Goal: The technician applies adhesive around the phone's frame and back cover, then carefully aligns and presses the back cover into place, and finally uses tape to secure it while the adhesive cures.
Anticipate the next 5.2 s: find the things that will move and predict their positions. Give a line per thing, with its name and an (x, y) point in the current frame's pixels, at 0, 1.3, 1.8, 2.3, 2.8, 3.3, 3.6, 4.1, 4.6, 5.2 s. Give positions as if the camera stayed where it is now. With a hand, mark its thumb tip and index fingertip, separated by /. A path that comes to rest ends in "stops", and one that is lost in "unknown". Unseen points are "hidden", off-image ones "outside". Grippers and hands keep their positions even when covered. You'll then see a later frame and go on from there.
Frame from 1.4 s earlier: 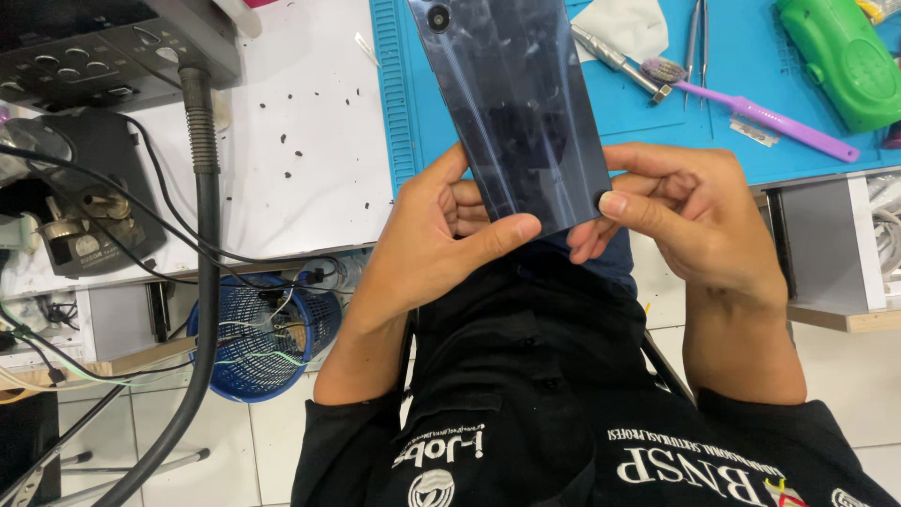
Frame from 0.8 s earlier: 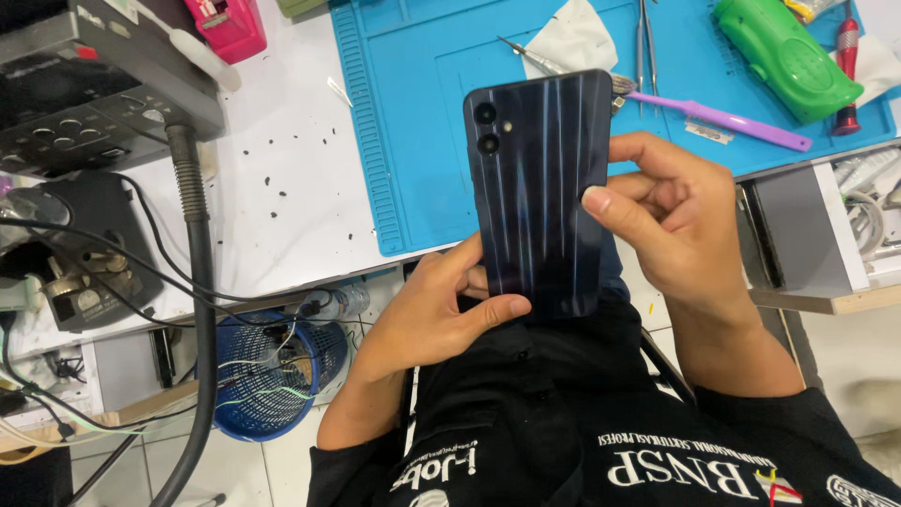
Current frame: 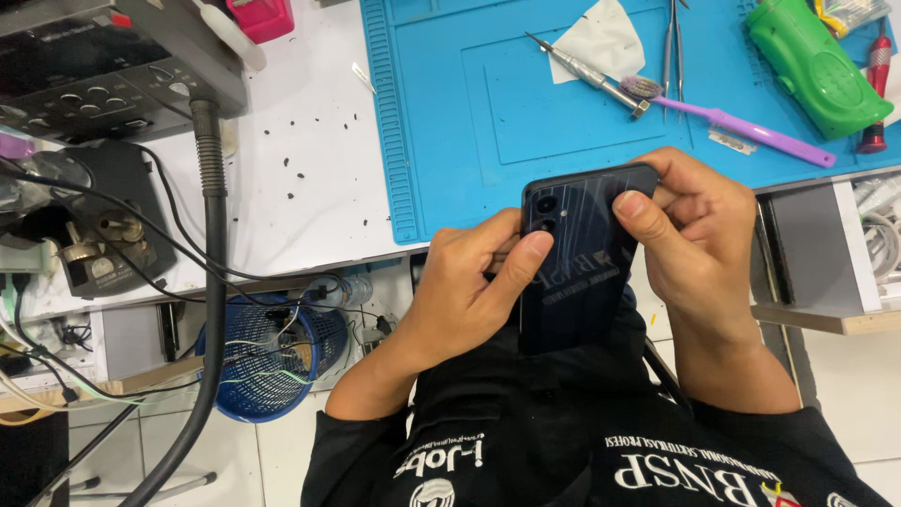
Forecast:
dark blue smartphone: (580, 256) (541, 238) (557, 239) (560, 234) (555, 219) (576, 184) (587, 179) (596, 174) (601, 193) (583, 222)
left hand: (541, 239)/(512, 272) (508, 188)/(499, 150) (522, 208)/(509, 139) (504, 211)/(517, 164) (506, 211)/(513, 142) (573, 246)/(471, 117) (523, 212)/(437, 107) (523, 212)/(445, 104) (473, 238)/(486, 133) (512, 237)/(518, 154)
right hand: (621, 194)/(622, 193) (598, 211)/(500, 243) (616, 212)/(540, 235) (622, 210)/(508, 232) (621, 193)/(520, 206) (646, 174)/(536, 181) (651, 165)/(544, 165) (660, 157)/(543, 179) (667, 183)/(537, 196) (655, 213)/(559, 222)

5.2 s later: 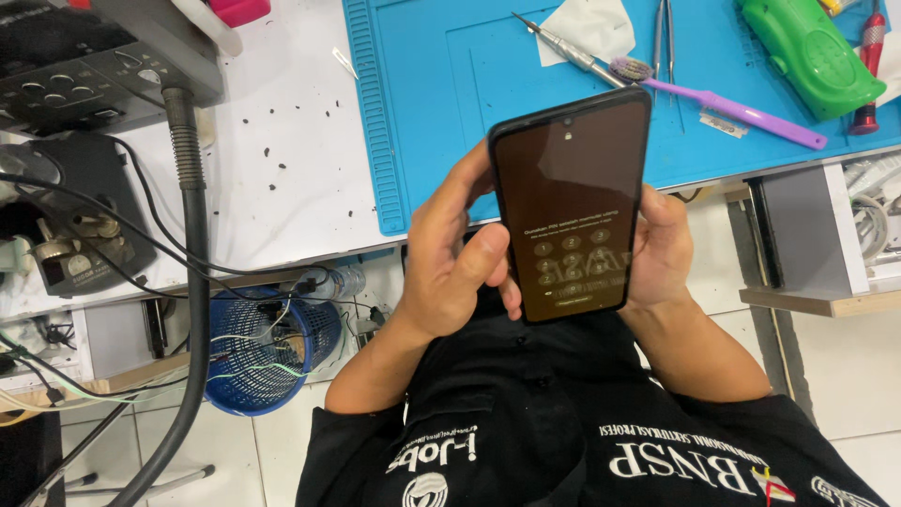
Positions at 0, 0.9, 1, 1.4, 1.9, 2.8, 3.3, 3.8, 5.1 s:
dark blue smartphone: (572, 206) (479, 206) (467, 205) (426, 201) (448, 202) (471, 221) (464, 236) (444, 217) (441, 225)
small white wipe: (888, 65) outside outside (644, 138) (637, 148) stops
translucent blue plastic card: hidden hidden hidden (619, 102) (619, 102) (766, 6) hidden hidden hidden
green spray can: hidden hidden hidden outside outside outside outside outside (846, 273)
left hand: (497, 224)/(504, 136) (416, 164)/(495, 125) (405, 164)/(485, 123) (359, 170)/(437, 121) (397, 170)/(472, 132) (426, 191)/(494, 148) (401, 198)/(489, 152) (362, 169)/(469, 124) (369, 183)/(461, 129)
right hand: (646, 195)/(547, 207) outside outside (677, 140)/(682, 140) (690, 132)/(697, 105) (756, 2)/(763, 10) unknown

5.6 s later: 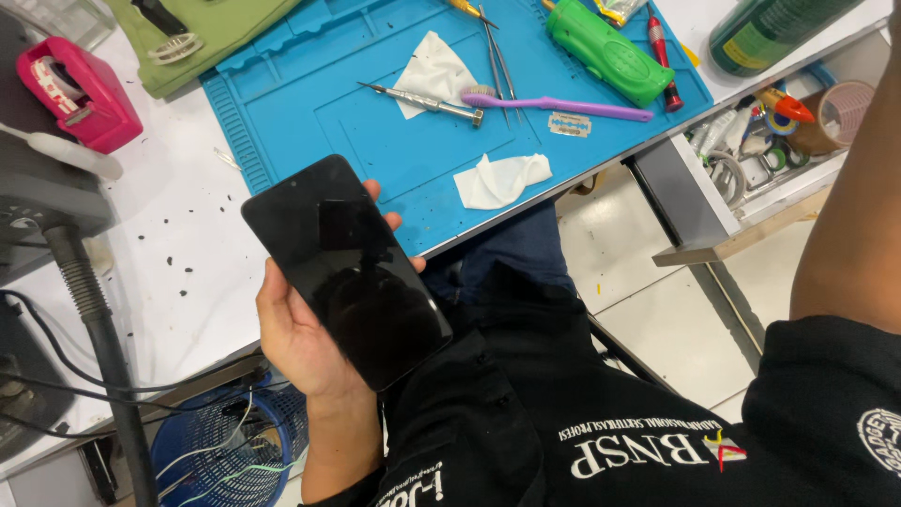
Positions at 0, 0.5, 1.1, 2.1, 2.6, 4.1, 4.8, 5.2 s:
dark blue smartphone: (348, 270) (347, 269) (380, 263) (448, 270) (459, 264) (422, 275) (434, 286) (438, 282)
small white wipe: (500, 180) (500, 180) (494, 192) (407, 398) (407, 328) (442, 379) (457, 236) (450, 203)
green spray can: (679, 149) (712, 49) hidden hidden hidden hidden hidden hidden
left hand: (277, 264)/(334, 192) (266, 262)/(329, 187) (305, 245)/(372, 184) (398, 237)/(472, 217) (410, 242)/(454, 242) (356, 240)/(390, 220) (372, 247)/(405, 232) (388, 235)/(460, 217)

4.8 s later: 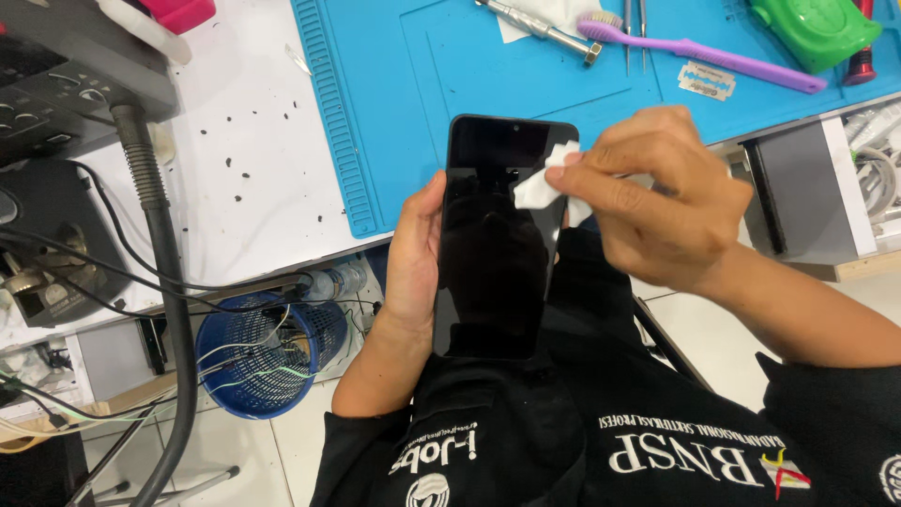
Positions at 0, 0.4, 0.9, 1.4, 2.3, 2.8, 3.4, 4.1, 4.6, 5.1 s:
dark blue smartphone: (501, 237) (509, 233) (514, 225) (507, 229) (516, 207) (510, 204) (503, 195) (514, 210) (481, 204) (505, 199)
small white wipe: (550, 183) (550, 141) (569, 157) (558, 135) (461, 229) (474, 171) (471, 329) (534, 163) (730, 214) hidden
left hand: (440, 178)/(481, 168) (464, 167)/(551, 161) (465, 165)/(510, 163) (459, 169)/(528, 163) (461, 147)/(503, 140) (459, 138)/(504, 133) (444, 134)/(488, 122) (455, 141)/(502, 128) (414, 140)/(511, 95) (420, 141)/(538, 102)
right hand: (592, 165)/(551, 191) (605, 104)/(557, 136) (609, 132)/(572, 150) (599, 139)/(554, 143) (494, 233)/(458, 220) (501, 182)/(461, 193) (501, 321)/(478, 306) (583, 152)/(536, 178) (772, 267)/(713, 254) unknown

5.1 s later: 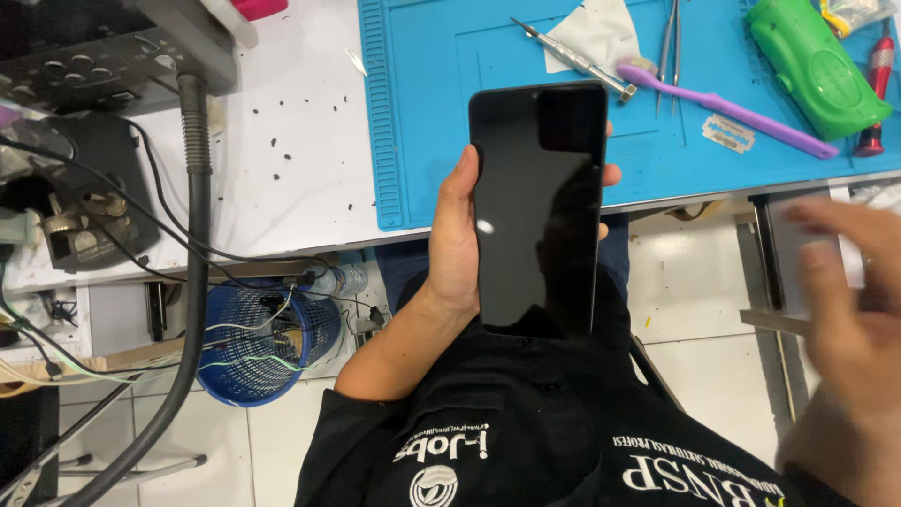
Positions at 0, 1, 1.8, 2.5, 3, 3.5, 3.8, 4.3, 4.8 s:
dark blue smartphone: (539, 208) (538, 216) (393, 189) (268, 241) (332, 233) (373, 215) (324, 265) (282, 307) (286, 278)
left hand: (473, 143)/(582, 126) (472, 166)/(564, 157) (313, 163)/(397, 117) (194, 222)/(278, 174) (248, 236)/(291, 185) outside outside outside outside

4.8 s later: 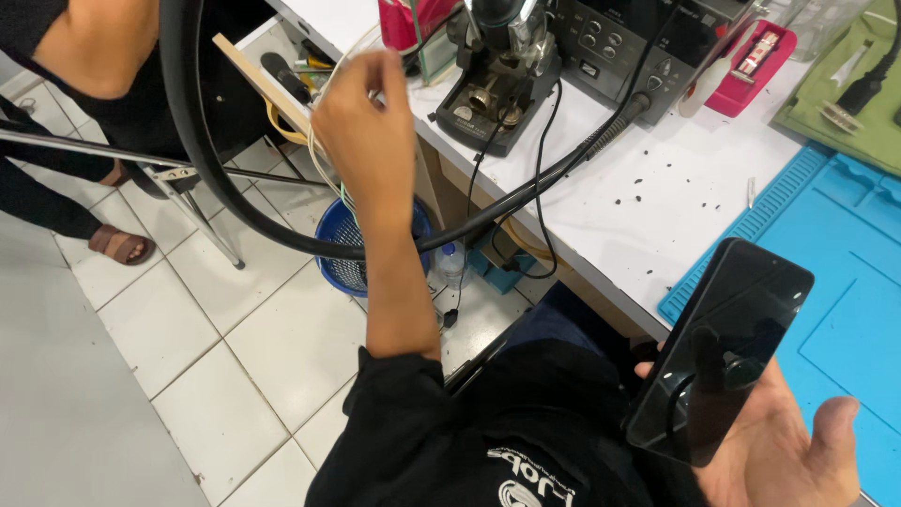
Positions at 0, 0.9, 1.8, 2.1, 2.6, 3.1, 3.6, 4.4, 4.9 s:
dark blue smartphone: (719, 349) (772, 387) outside (835, 380) (716, 283) (728, 315) (727, 315) (737, 349) (757, 442)
pink tape dispenser: (418, 23) (383, 83) (875, 312) outside (863, 295) (865, 305) stops
strip of clear tape: hidden hidden hidden hidden hidden (867, 334) outside outside (820, 413)
left hand: (391, 67)/(398, 66) (406, 59)/(355, 60) (866, 368)/(818, 319) (840, 343)/(817, 347) (728, 266)/(721, 227) (744, 302)/(744, 264) (744, 306)/(745, 265) (761, 334)/(762, 315) (797, 433)/(757, 417)
right hand: (839, 397)/(712, 301) outside/(766, 346) outside outside (794, 316)/(900, 297) (877, 341)/(891, 348) outside outside (836, 409)/(840, 432)

